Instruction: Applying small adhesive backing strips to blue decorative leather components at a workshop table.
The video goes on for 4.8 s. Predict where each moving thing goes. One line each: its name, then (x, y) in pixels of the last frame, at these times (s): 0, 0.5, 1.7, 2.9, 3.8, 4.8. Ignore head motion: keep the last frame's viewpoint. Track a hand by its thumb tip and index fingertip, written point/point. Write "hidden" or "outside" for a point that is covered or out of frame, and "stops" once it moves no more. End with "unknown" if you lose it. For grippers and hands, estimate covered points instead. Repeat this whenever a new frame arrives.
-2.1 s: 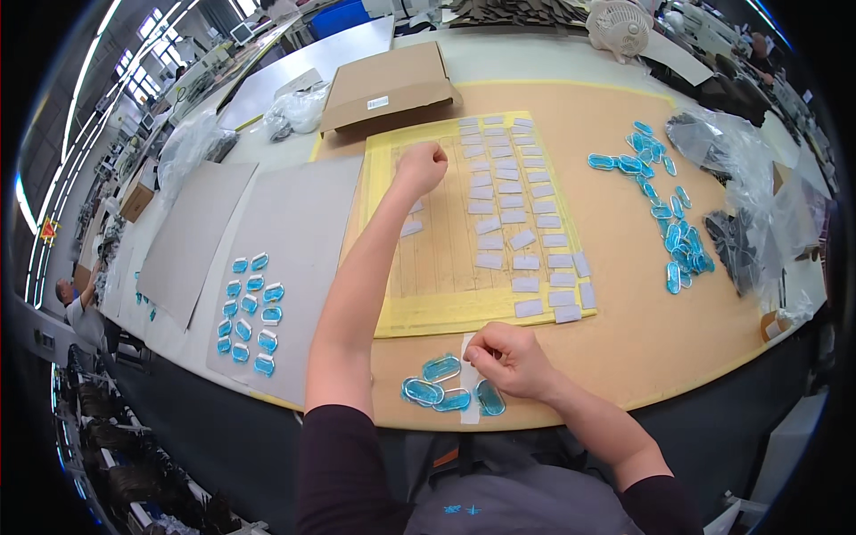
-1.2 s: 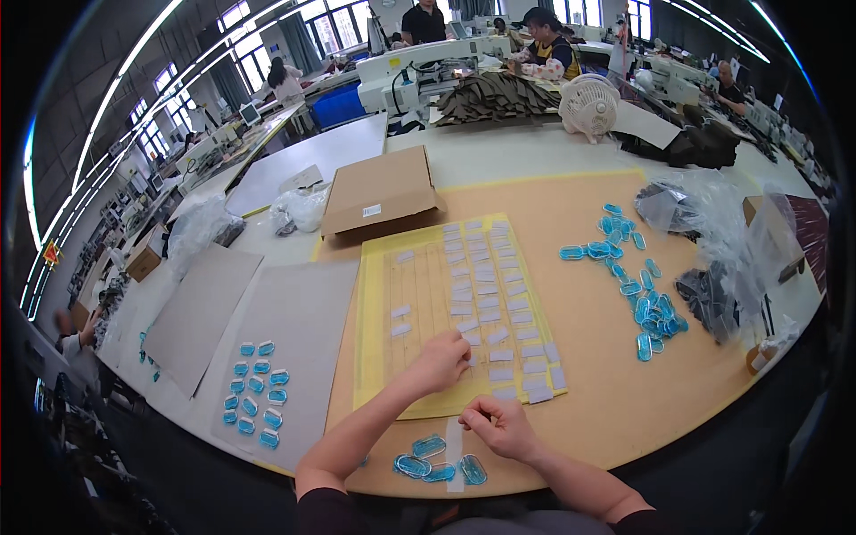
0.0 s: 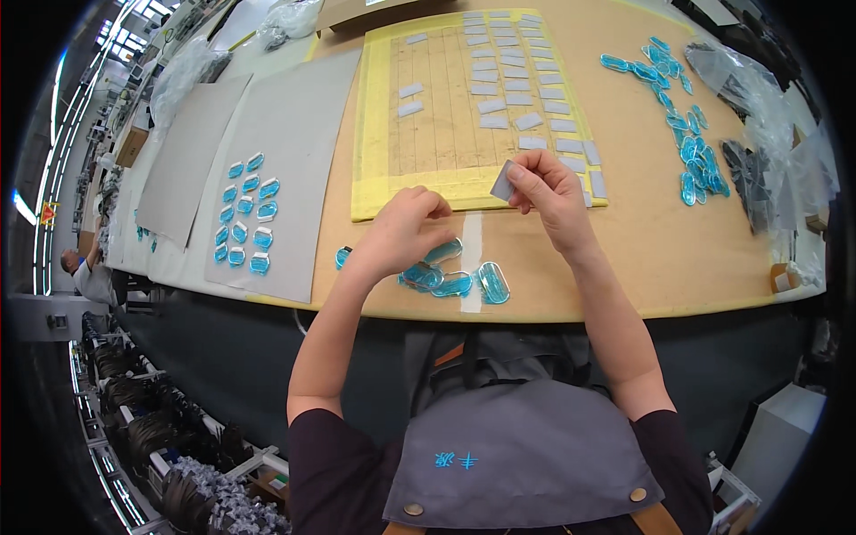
grey adhesive strip: (504, 182) (490, 187) (517, 198) (498, 195) (487, 197) (486, 237)
blue oval metal-rimmed buckle: (443, 250) (462, 204) (497, 223) (483, 210) (471, 215) (445, 246)
left hand: (456, 232)/(447, 218) (458, 212)/(457, 203) (489, 243)/(486, 221) (456, 219)/(468, 206) (451, 215)/(464, 206) (468, 244)/(458, 233)
right hand: (514, 172)/(510, 171) (504, 182)/(500, 175) (526, 189)/(533, 178) (511, 190)/(513, 179) (503, 188)/(495, 177) (500, 237)/(506, 233)

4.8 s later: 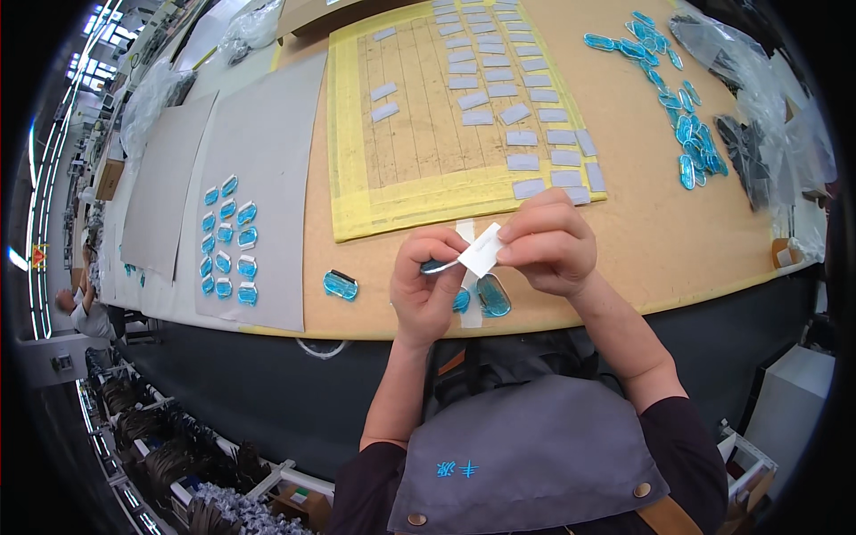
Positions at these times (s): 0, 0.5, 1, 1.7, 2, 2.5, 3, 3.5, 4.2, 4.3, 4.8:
grey adhesive strip: (481, 250) (462, 227) (460, 236) (461, 235) (467, 256) (463, 233) stops
blue oval metal-rimmed buckle: (439, 265) (454, 247) (457, 244) (457, 236) (455, 259) (457, 232) (457, 236) (453, 246) (464, 239) (461, 243) (454, 243)
left hand: (463, 264)/(451, 253) (469, 250)/(451, 221) (467, 250)/(456, 223) (469, 244)/(453, 221) (469, 266)/(463, 245) (465, 255)/(451, 242) (466, 257)/(445, 239) (468, 255)/(448, 238) (475, 250)/(456, 239) (476, 248)/(456, 234) (474, 248)/(447, 224)
right hand: (498, 257)/(506, 254) (481, 227)/(474, 214) (480, 234)/(476, 226) (482, 227)/(477, 217) (483, 242)/(481, 227) (491, 230)/(490, 214) stops

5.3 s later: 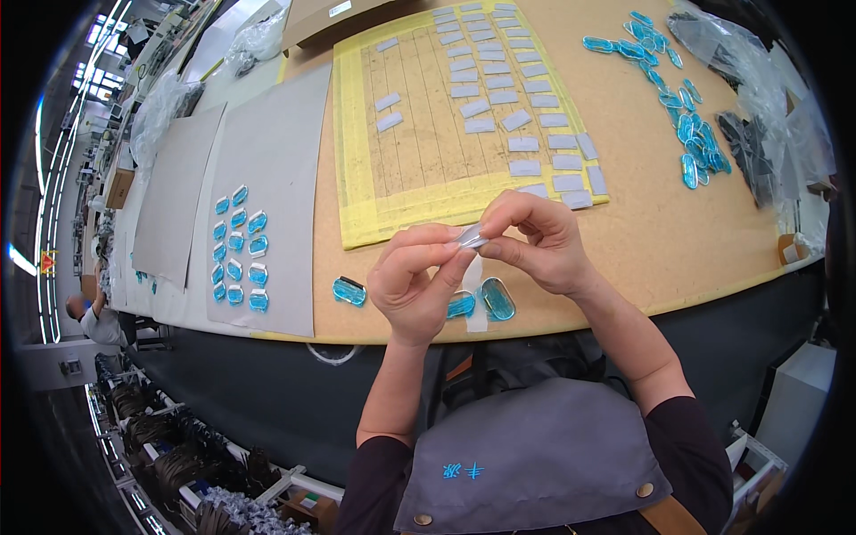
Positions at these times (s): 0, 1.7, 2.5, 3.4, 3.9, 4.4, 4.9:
left hand: (469, 257)/(452, 248) (478, 250)/(457, 251) (484, 255)/(451, 236) (459, 249)/(455, 233) (457, 246)/(455, 232) stops
right hand: (487, 252)/(486, 234) (492, 242)/(486, 231) (501, 236)/(496, 226) (505, 232)/(504, 223) (504, 231)/(504, 222) (504, 234)/(504, 224) (482, 246)/(480, 228)

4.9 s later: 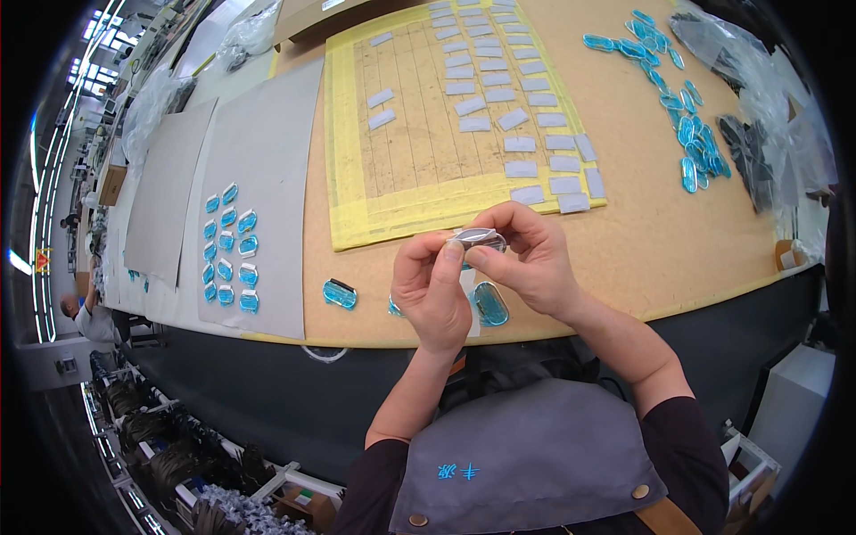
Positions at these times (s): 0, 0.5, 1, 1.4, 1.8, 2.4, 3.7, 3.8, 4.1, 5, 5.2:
grey adhesive strip: (475, 235) (476, 235) (479, 234) (480, 234) (478, 241) (466, 244) (466, 245) (466, 245) (462, 249) stops
blue oval metal-rimmed buckle: (481, 246) (479, 251) (479, 254) (480, 254) (479, 259) (468, 261) (470, 262) (470, 262) (467, 266) (459, 263) (459, 263)
left hand: (446, 250)/(445, 239) (450, 248)/(452, 237) (462, 245)/(458, 234) (464, 245)/(460, 234) (461, 250)/(459, 241) (454, 255)/(446, 246) (464, 251)/(462, 243) (463, 251)/(462, 244) (460, 254)/(457, 248) (458, 261)/(453, 246) (455, 261)/(448, 246)

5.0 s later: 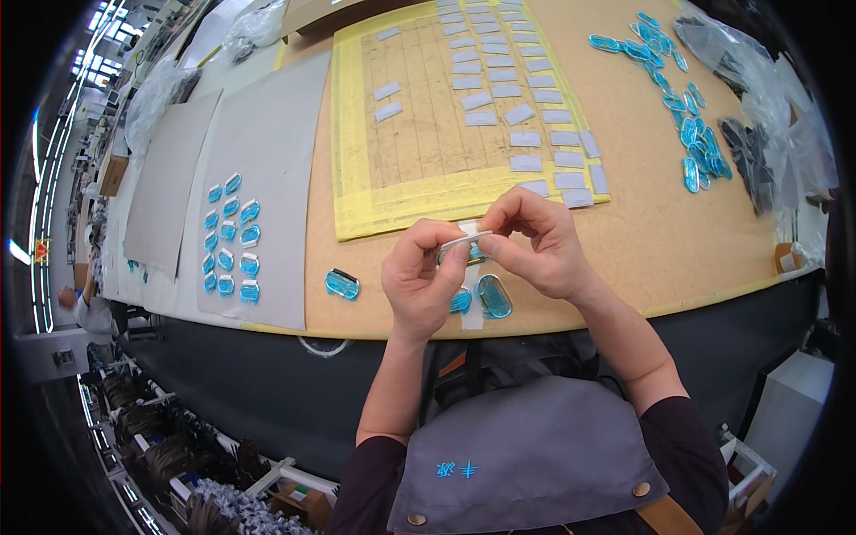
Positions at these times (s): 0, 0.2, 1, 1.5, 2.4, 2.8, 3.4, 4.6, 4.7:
grey adhesive strip: (464, 239) (464, 242) (463, 241) (461, 247) (472, 250) (472, 242) (463, 233) (473, 274) (471, 263)
blue oval metal-rimmed buckle: (465, 253) (465, 252) (465, 249) (444, 237) (460, 239) (458, 233) (454, 224) (458, 276) (455, 266)
left hand: (464, 251)/(459, 236) (461, 251)/(455, 235) (456, 253)/(448, 238) (444, 266)/(442, 268) (455, 270)/(457, 270) (453, 265)/(456, 265) (449, 250)/(451, 245) (465, 278)/(464, 271) (467, 275)/(465, 268)
right hand: (485, 241)/(488, 234) (489, 248)/(487, 235) (489, 248)/(492, 235) (480, 258)/(475, 255) (486, 241)/(483, 256) (476, 251)/(477, 257) (480, 245)/(487, 244) (488, 275)/(494, 268) (486, 272)/(491, 263)

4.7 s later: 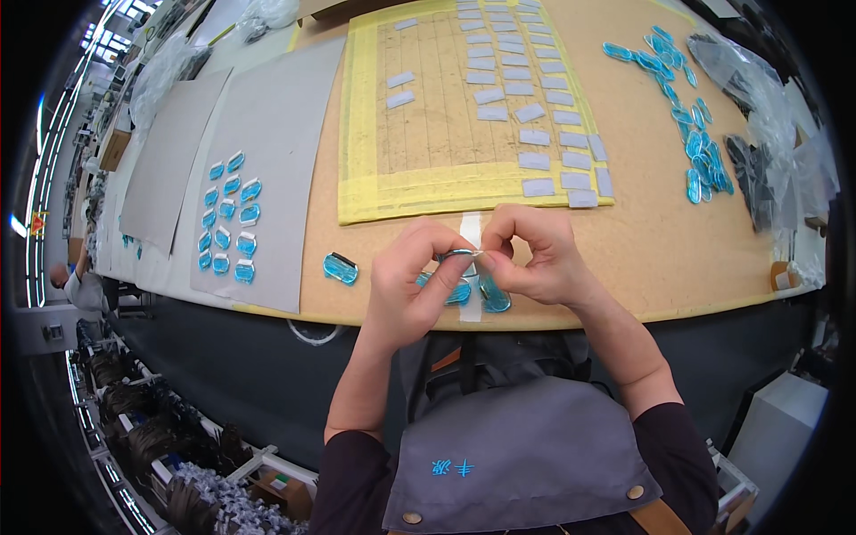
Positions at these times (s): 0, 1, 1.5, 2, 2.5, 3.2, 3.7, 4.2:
grey adhesive strip: (475, 253) (470, 245) (459, 241) (469, 247) (466, 253) (468, 232) (458, 238) (462, 234)
blue oval metal-rimmed buckle: (459, 254) (475, 251) (465, 249) (486, 249) (483, 256) (486, 232) (459, 255) (462, 250)
left hand: (470, 264)/(469, 257) (446, 251)/(444, 242) (447, 249)/(445, 238) (462, 253)/(455, 241) (460, 251)/(457, 247) (463, 256)/(454, 238) (457, 247)/(455, 237) (462, 247)/(459, 235)
right hand: (489, 262)/(495, 253) (483, 255)/(492, 243) (480, 250)/(486, 239) (487, 253)/(490, 244) (484, 255)/(487, 249) (492, 232)/(487, 217) (479, 242)/(474, 231) (481, 242)/(477, 229)

